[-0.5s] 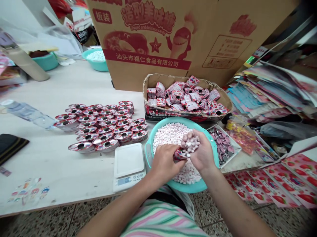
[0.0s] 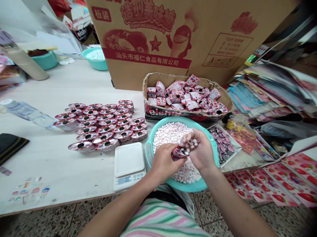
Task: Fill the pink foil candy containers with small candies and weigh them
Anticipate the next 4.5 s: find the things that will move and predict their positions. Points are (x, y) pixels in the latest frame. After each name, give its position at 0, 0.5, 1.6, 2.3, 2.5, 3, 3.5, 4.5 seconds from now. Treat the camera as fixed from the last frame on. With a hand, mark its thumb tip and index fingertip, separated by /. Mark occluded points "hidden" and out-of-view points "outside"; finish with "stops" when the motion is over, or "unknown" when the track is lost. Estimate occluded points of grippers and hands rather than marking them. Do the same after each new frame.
pink foil candy container: (179, 153) (178, 153) (119, 159) (171, 151) (178, 152) (178, 157) (179, 155) (126, 158)
left hand: (184, 159)/(183, 151) (186, 160)/(184, 151) (125, 161)/(116, 153) (174, 156)/(173, 144) (179, 158)/(181, 146) (181, 161)/(184, 149) (179, 161)/(182, 148) (131, 161)/(126, 153)
right hand: (192, 129)/(190, 140) (191, 129)/(185, 142) (179, 155)/(180, 150) (193, 136)/(194, 143) (199, 132)/(199, 135) (195, 129)/(194, 143) (220, 126)/(219, 141) (193, 147)/(194, 156)

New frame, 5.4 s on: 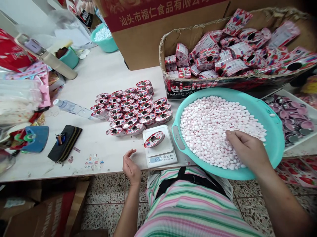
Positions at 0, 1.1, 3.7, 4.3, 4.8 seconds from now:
pink foil candy container: (154, 140) (154, 140) (116, 143) hidden hidden
left hand: (126, 158)/(132, 151) (130, 160)/(135, 153) (116, 146)/(113, 140) (132, 116)/(124, 105) (202, 58)/(207, 50)
right hand: (226, 134)/(232, 145) (152, 120)/(150, 127) unknown

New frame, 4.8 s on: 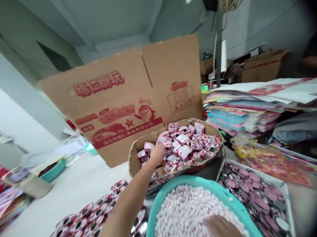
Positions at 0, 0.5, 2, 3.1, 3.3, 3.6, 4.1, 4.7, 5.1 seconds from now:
pink foil candy container: hidden (164, 139) outside outside outside outside outside outside outside
left hand: (164, 154)/(166, 148) (165, 149)/(168, 143) outside outside outside outside outside outside outside

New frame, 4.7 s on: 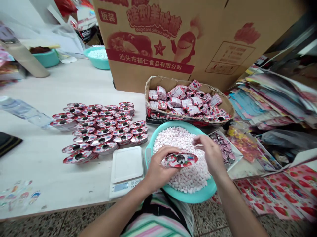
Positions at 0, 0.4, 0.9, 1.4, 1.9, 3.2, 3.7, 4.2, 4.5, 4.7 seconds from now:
pink foil candy container: (180, 160) (175, 161) (175, 163) (176, 165) (174, 163) (180, 169) (176, 168) (122, 161) (127, 162) (126, 161)
left hand: (182, 166)/(181, 153) (178, 168)/(176, 154) (173, 170)/(176, 157) (177, 171)/(179, 157) (175, 171)/(176, 158) (175, 177)/(182, 161) (179, 175)/(181, 160) (128, 165)/(121, 155) (128, 166)/(125, 157) (126, 168)/(118, 153)
right hand: (200, 139)/(193, 143) (177, 163)/(175, 164) (194, 142)/(195, 144) (197, 138)/(189, 152) (209, 139)/(197, 147) (200, 135)/(199, 145) (199, 135)/(195, 152) (208, 141)/(211, 155) (207, 149)/(209, 160) (207, 151)/(209, 161)

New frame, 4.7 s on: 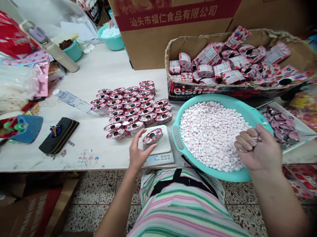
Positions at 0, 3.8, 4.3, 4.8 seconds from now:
pink foil candy container: hidden (236, 57) (198, 131) (201, 127)
left hand: (154, 143)/(144, 130) (246, 67)/(240, 50) (212, 138)/(205, 125) (207, 134)/(204, 121)

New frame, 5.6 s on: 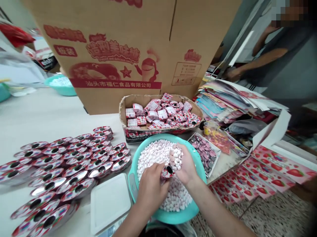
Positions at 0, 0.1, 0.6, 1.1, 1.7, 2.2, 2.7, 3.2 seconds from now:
pink foil candy container: (167, 172) (167, 172) (165, 171) (165, 172) (166, 173) (166, 172) (165, 174) (161, 177)
left hand: (167, 179)/(169, 166) (167, 180)/(169, 167) (168, 180)/(168, 166) (169, 180)/(168, 165) (171, 180)/(168, 165) (171, 181)/(168, 166) (171, 180)/(168, 170) (164, 183)/(162, 168)
right hand: (176, 143)/(177, 149) (174, 143)/(176, 149) (173, 144)/(175, 151) (170, 146)/(173, 155) (170, 148)/(168, 156) (169, 150)/(166, 157) (168, 151)/(163, 161) (186, 145)/(180, 151)

